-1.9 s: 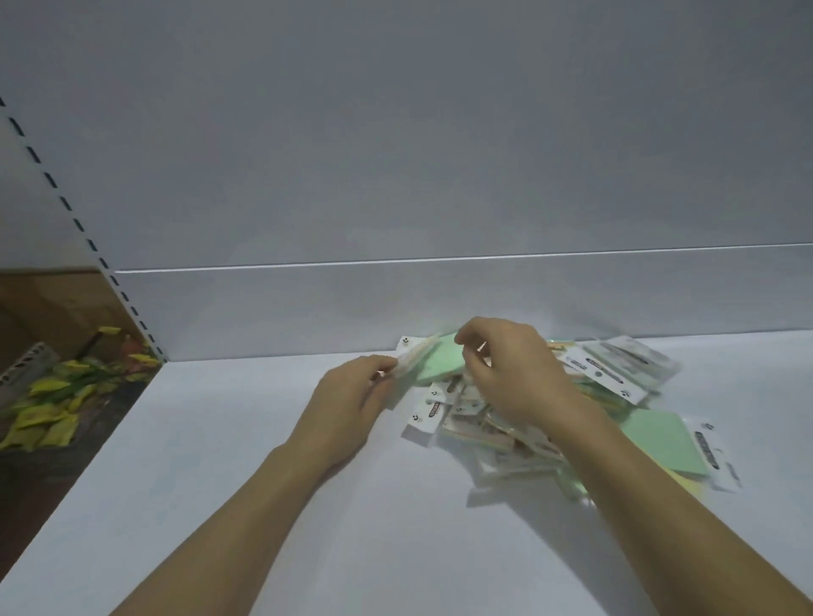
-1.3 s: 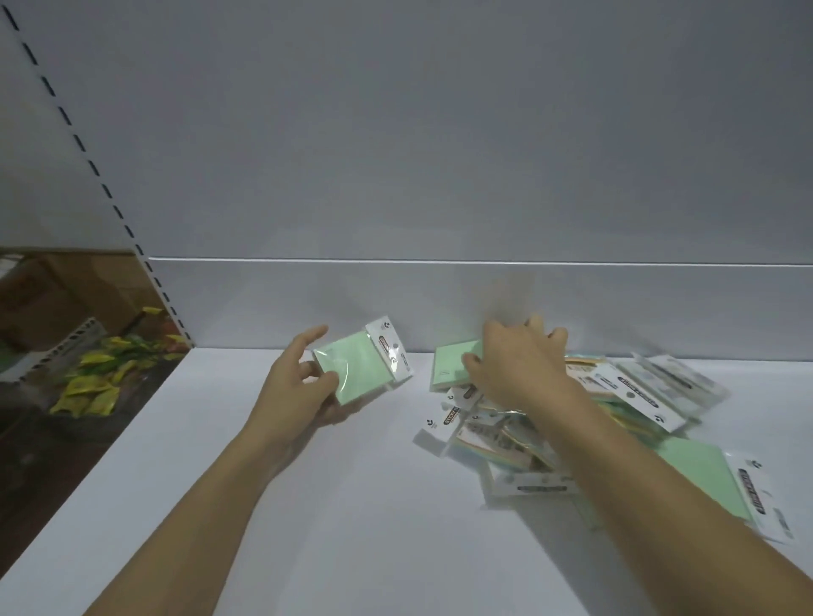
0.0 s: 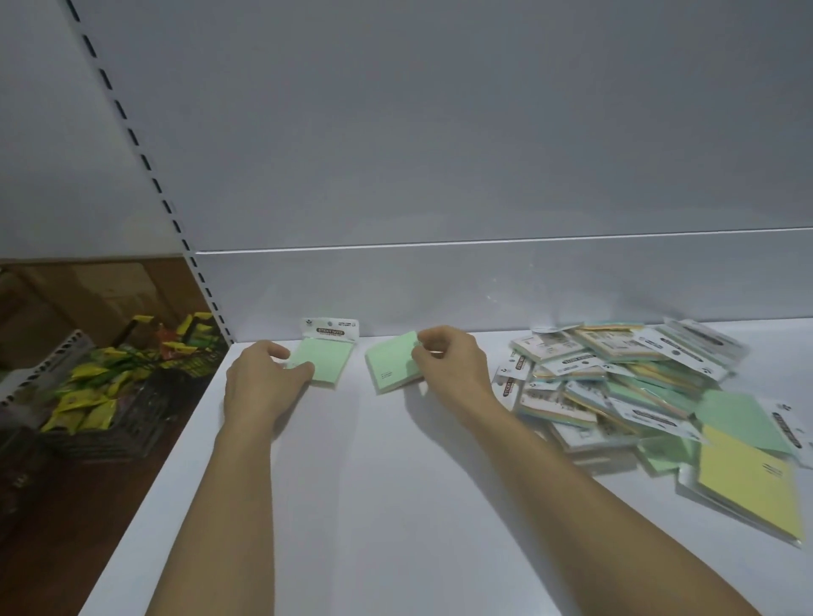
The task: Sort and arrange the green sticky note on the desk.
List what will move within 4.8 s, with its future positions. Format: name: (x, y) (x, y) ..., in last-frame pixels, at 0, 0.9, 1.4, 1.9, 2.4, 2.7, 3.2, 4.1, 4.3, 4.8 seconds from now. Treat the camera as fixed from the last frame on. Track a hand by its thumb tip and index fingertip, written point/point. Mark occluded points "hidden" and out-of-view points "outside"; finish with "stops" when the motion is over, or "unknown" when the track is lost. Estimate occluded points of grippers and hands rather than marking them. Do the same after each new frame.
yellow sticky note pack: hidden (711, 347) (726, 351) (725, 320) (673, 352) (743, 348) outside outside stops
green sticky note pack: (746, 420) (746, 420) (743, 412) (767, 421) (787, 380) outside outside (549, 359) (448, 393) (436, 408)
left hand: (309, 363)/(287, 354) (545, 380)/(560, 363) (702, 376)/(732, 320) (695, 299)/(689, 311) (624, 337)/(642, 336) (708, 329)/(710, 299) outside/(805, 340) (399, 404)/(388, 377) (360, 413)/(349, 388) (382, 366)/(373, 341)
right hand: (421, 348)/(419, 337) (758, 412)/(733, 389) (742, 427)/(717, 380) (776, 399)/(776, 379) outside outside outside (564, 346)/(561, 331) (468, 380)/(460, 360) (501, 359)/(485, 337)

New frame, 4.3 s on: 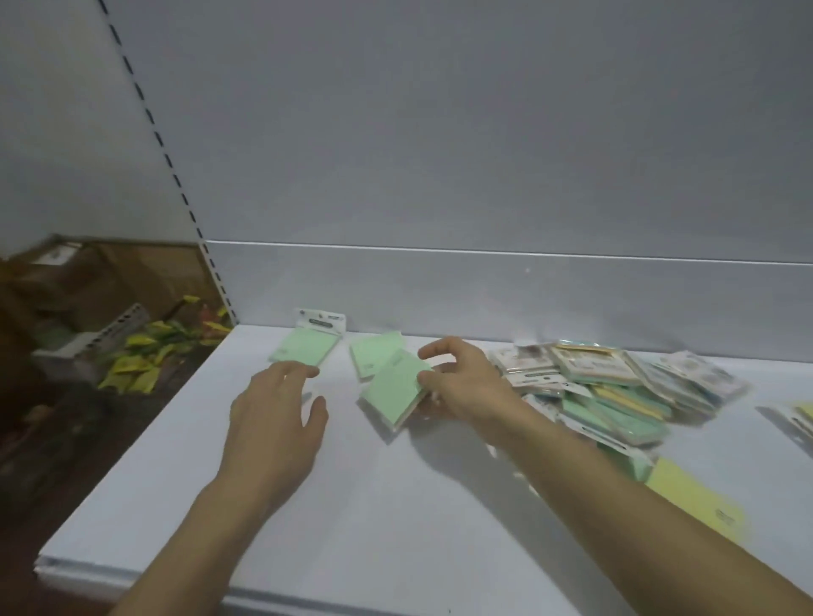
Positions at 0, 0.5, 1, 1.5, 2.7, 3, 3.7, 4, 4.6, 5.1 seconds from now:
green sticky note pack: (396, 390) (376, 400) stops
green sticky note pack: hidden hidden (595, 435) (595, 435) (540, 418) (488, 380) (244, 411) (246, 414) (225, 408) (225, 408)
green sticky note pack: hidden hidden (609, 417) (609, 417) (605, 406) (629, 404) (326, 407) (291, 410) (308, 414) (308, 414)
left hand: (319, 398)/(315, 375) (346, 359)/(345, 335) (561, 397)/(571, 389) (576, 433)/(584, 408) (529, 394)/(521, 373) (475, 367)/(479, 337) (214, 406)/(216, 385) (209, 410)/(206, 398) (327, 369)/(338, 338) (507, 385)/(511, 349)
right hand: (424, 382)/(420, 361) (444, 363)/(434, 340) (655, 455)/(630, 423) (647, 440)/(627, 408) (623, 418)/(605, 395) (679, 392)/(665, 396) (358, 384)/(361, 372) (323, 382)/(327, 377) (442, 389)/(430, 364) (623, 424)/(607, 394)

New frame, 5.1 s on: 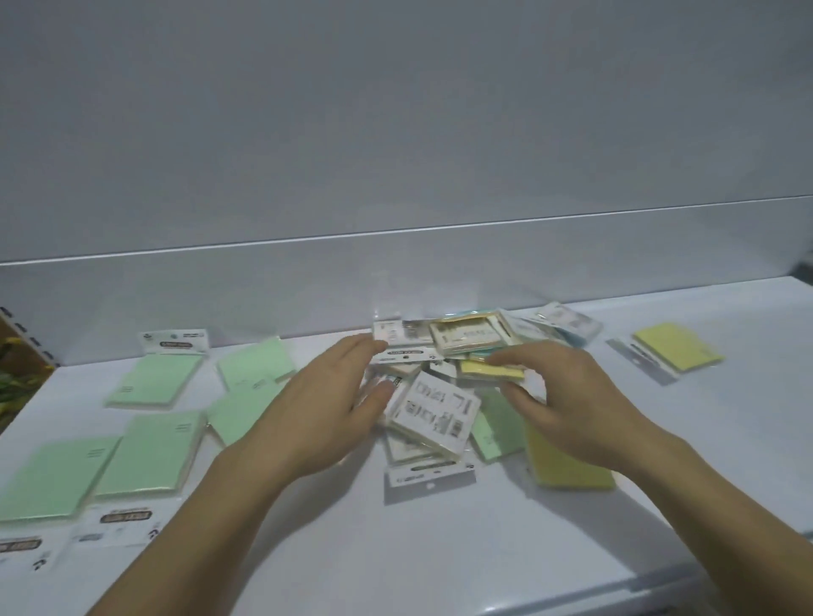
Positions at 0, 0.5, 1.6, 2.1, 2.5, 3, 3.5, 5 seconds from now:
yellow sticky note pack: (432, 411) (447, 415) (408, 366) (617, 357) (657, 361) hidden hidden hidden
green sticky note pack: (499, 425) (499, 425) (522, 359) (714, 329) (757, 336) (656, 351) (715, 342) (226, 407)
yellow sticky note pack: (568, 462) (568, 462) (568, 462) (568, 462) (568, 462) (567, 448) (677, 392) (673, 378)
left hand: (388, 374)/(389, 334) (469, 452)/(460, 379) (384, 351)/(399, 344) (592, 356)/(597, 360) (653, 354)/(621, 344) (585, 493)/(578, 417) (692, 418)/(654, 371) (175, 445)/(189, 415)
right hand: (501, 385)/(485, 359) (510, 457)/(474, 380) (521, 361)/(533, 325) (752, 341)/(750, 325) (794, 345)/(792, 335) (690, 358)/(686, 344) (757, 349)/(750, 335) (271, 406)/(272, 380)

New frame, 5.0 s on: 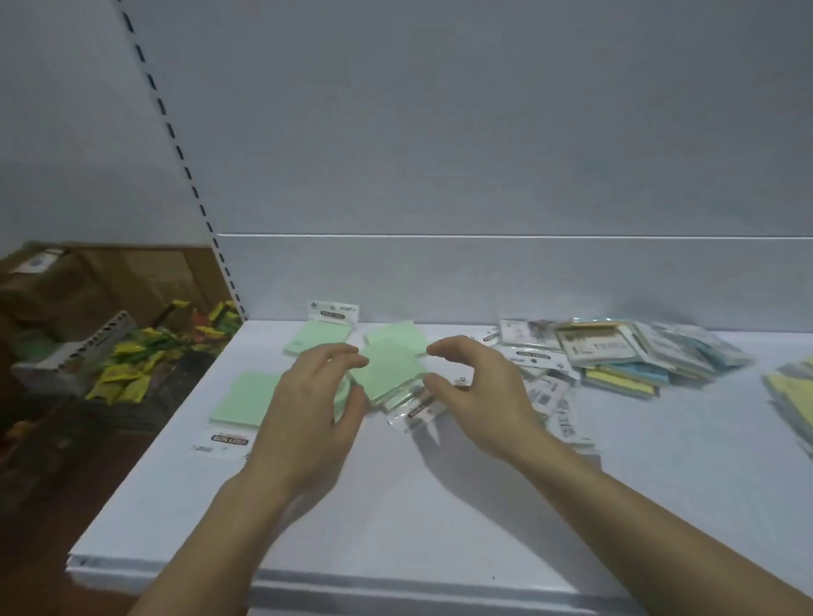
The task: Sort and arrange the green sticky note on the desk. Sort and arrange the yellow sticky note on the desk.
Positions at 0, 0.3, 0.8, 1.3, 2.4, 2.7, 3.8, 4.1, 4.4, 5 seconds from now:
yellow sticky note pack: hidden (596, 325) (596, 325) (608, 324) (809, 387) outside stops
green sticky note pack: (528, 337) (528, 337) (528, 337) (528, 337) (528, 337) (528, 337) (532, 334) (437, 323) (312, 373) (314, 398)
green sticky note pack: (597, 344) (597, 344) (597, 344) (597, 344) (597, 344) (626, 360) (664, 329) (548, 329) (414, 350) (390, 361)
left hand: (354, 387)/(363, 367) (458, 386)/(463, 347) (554, 341)/(554, 307) (554, 357)/(545, 318) (583, 362)/(569, 344) (615, 419)/(587, 347) (525, 293)/(516, 319) (416, 309)/(428, 311) (287, 371)/(294, 364) (322, 379)/(296, 360)
right hand: (428, 371)/(429, 350) (578, 390)/(568, 367) (646, 339)/(637, 320) (615, 329)/(600, 317) outside (663, 390)/(630, 348) (685, 325)/(678, 321) (568, 315)/(556, 313) (432, 343)/(428, 340) (489, 323)/(480, 318)

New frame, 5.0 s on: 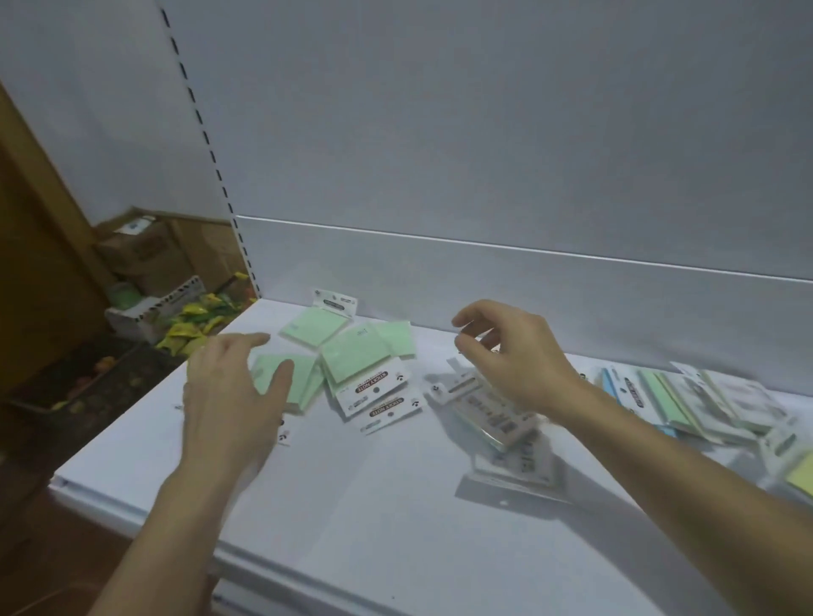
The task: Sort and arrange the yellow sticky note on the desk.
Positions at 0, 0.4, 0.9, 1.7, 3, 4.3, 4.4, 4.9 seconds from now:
blue sticky note pack: (498, 425) (498, 425) (505, 426) (466, 357) (575, 492) (592, 498) stops
yellow sticky note pack: (518, 461) (518, 461) (518, 461) (517, 454) (780, 440) outside stops
blue sticky note pack: (485, 404) (485, 404) (485, 404) (485, 404) (485, 404) (527, 383) (525, 385) (558, 378)
left hand: (287, 364)/(269, 342) (478, 388)/(487, 361) (455, 430)/(504, 420) (446, 339)/(453, 336) (577, 445)/(576, 441) (526, 408)/(513, 361) (527, 401)/(510, 360) (524, 336)/(546, 371)
right hand: (461, 336)/(454, 328) (568, 391)/(553, 376) (568, 433)/(543, 386) (515, 514)/(500, 445) outside (577, 396)/(577, 380) (583, 396)/(578, 381) (594, 384)/(585, 365)

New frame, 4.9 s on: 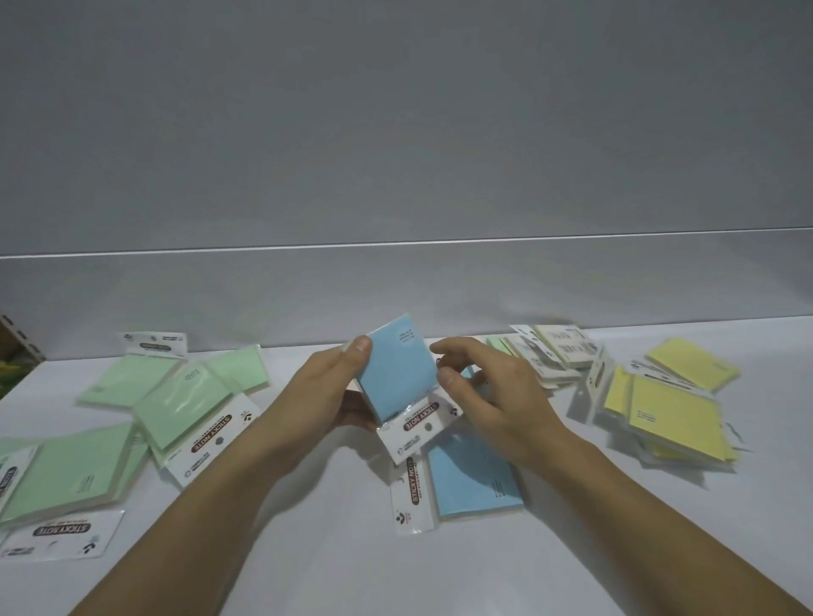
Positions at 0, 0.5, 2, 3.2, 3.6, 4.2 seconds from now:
blue sticky note pack: (400, 376) (455, 449) (505, 504) stops
blue sticky note pack: (483, 393) (483, 393) (455, 456) (460, 463) stops
yellow sticky note pack: (448, 398) (448, 398) (448, 398) (445, 349) (547, 338) (684, 381)
green sticky note pack: (499, 345) (499, 345) (499, 345) hidden hidden (522, 383)
left hand: (366, 338)/(398, 367) (379, 368)/(387, 381) (388, 388)/(400, 374) (438, 388)/(443, 358) (424, 386)/(439, 368) (548, 412)/(512, 376)
right hand: (443, 368)/(434, 350) (469, 404)/(455, 402) (437, 498)/(409, 399) (417, 360)/(446, 311) (573, 318)/(571, 314) (695, 361)/(696, 356)

